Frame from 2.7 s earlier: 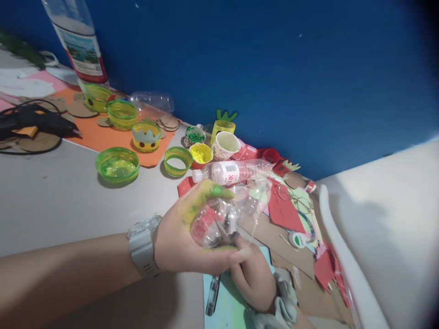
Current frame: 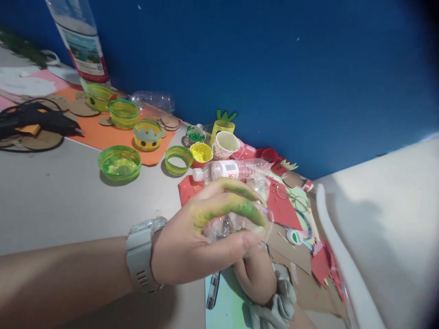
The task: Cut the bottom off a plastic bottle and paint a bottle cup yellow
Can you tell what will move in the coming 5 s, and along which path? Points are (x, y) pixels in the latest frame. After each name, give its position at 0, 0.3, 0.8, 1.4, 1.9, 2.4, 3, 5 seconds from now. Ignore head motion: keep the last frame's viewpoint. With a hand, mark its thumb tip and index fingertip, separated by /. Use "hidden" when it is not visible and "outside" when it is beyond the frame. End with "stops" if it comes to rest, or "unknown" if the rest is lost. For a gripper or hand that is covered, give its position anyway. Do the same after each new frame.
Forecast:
clear plastic bottle bottom: (235, 226) (230, 225) (221, 225) (224, 230) (222, 230) (222, 235) (227, 235) (216, 217)
black-handled scissors: (228, 230) (230, 232) (231, 240) (232, 240) (233, 240) (230, 240) (231, 234) (226, 233)
left hand: (253, 236)/(264, 229) (251, 241)/(254, 208) (227, 225)/(239, 204) (231, 233)/(239, 209) (230, 236)/(238, 209) (229, 244)/(241, 215) (242, 250)/(250, 215) (225, 226)/(226, 193)
right hand: (236, 245)/(226, 246) (235, 247)/(229, 252) (231, 249)/(227, 251) (231, 250)/(226, 252) (229, 251)/(225, 253) (229, 256)/(223, 255) (232, 249)/(230, 257) (228, 246)/(228, 253)

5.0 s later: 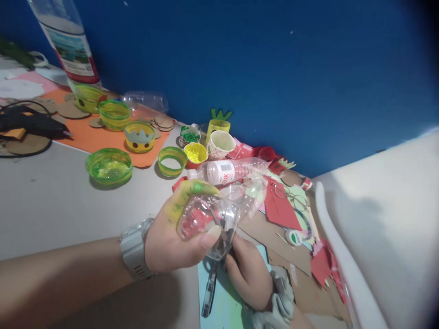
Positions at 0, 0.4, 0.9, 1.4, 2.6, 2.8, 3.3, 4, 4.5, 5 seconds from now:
clear plastic bottle bottom: (208, 222) (209, 227) (201, 216) (224, 238) (221, 228) (221, 232) (221, 231) (223, 226) (223, 236) (221, 250)
black-handled scissors: (223, 236) (224, 236) (223, 238) (258, 243) (257, 231) (257, 233) (259, 232) (264, 258) (273, 244) (262, 249)
left hand: (218, 231)/(218, 196) (218, 237)/(220, 204) (210, 204)/(212, 188) (224, 213)/(231, 214) (240, 252)/(242, 218) (246, 268)/(243, 223) (242, 268)/(239, 221) (239, 252)/(221, 205) (240, 264)/(229, 216) (236, 289)/(237, 239)
right hand: (225, 250)/(224, 257) (226, 253)/(223, 256) (223, 247)/(224, 256) (220, 267)/(238, 215) (230, 249)/(231, 212) (227, 251)/(227, 215) (232, 249)/(230, 215) (229, 250)/(228, 249) (247, 261)/(232, 243) (249, 304)/(225, 279)

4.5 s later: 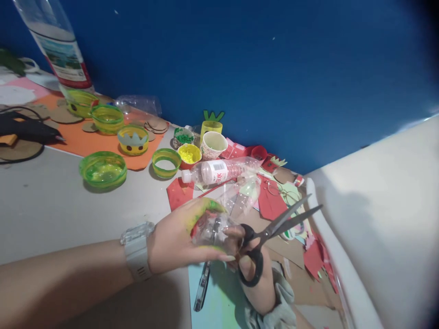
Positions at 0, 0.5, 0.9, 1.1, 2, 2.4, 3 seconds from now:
clear plastic bottle bottom: (215, 233) (213, 246) (210, 229) (213, 228) (214, 231) (211, 225) (213, 237)
black-handled scissors: (262, 238) (251, 242) (258, 242) (253, 218) (261, 239) (252, 234) (250, 228)
left hand: (231, 258)/(221, 213) (228, 282)/(229, 235) (229, 264)/(220, 214) (223, 245)/(228, 215) (227, 258)/(230, 215) (226, 255)/(225, 209) (229, 265)/(224, 217)
right hand: (238, 255)/(224, 239) (238, 293)/(218, 274) (225, 268)/(219, 250) (244, 241)/(232, 240) (246, 273)/(218, 252) (245, 266)/(211, 243) (255, 259)/(220, 252)

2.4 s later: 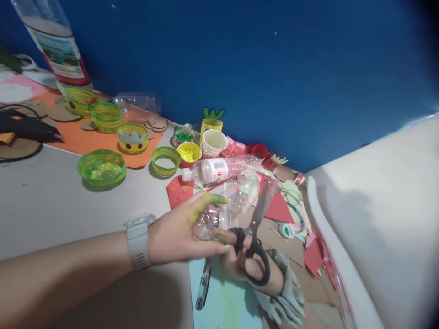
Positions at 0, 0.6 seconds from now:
clear plastic bottle bottom: (211, 224) (214, 235)
left hand: (227, 253)/(225, 208) (229, 264)/(225, 216)
right hand: (246, 264)/(211, 241) (256, 258)/(220, 250)

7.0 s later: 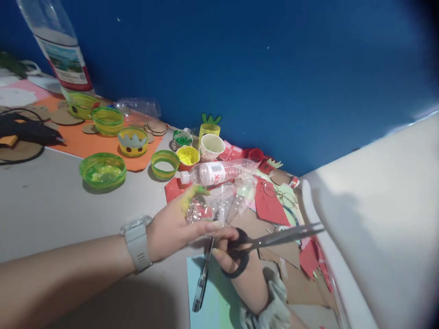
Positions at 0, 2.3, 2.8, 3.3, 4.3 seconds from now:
clear plastic bottle bottom: (206, 210) hidden (201, 213) (214, 238) (202, 215)
black-handled scissors: (255, 244) (217, 236) (238, 221) (236, 222) (226, 229)
right hand: (211, 245)/(211, 239) (232, 259)/(217, 270) (237, 241)/(217, 234) (219, 231)/(223, 226) (216, 255)/(211, 251)

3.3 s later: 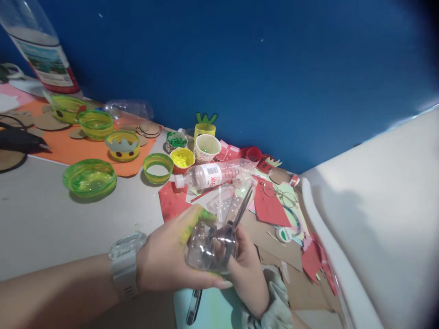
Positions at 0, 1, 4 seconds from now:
clear plastic bottle bottom: (210, 247) (195, 224) hidden
black-handled scissors: (233, 228) (222, 237) (218, 238)
left hand: (224, 285)/(214, 227) (219, 257)/(201, 195) unknown
right hand: (214, 240)/(219, 232) (210, 269)/(206, 261) (210, 260)/(212, 260)

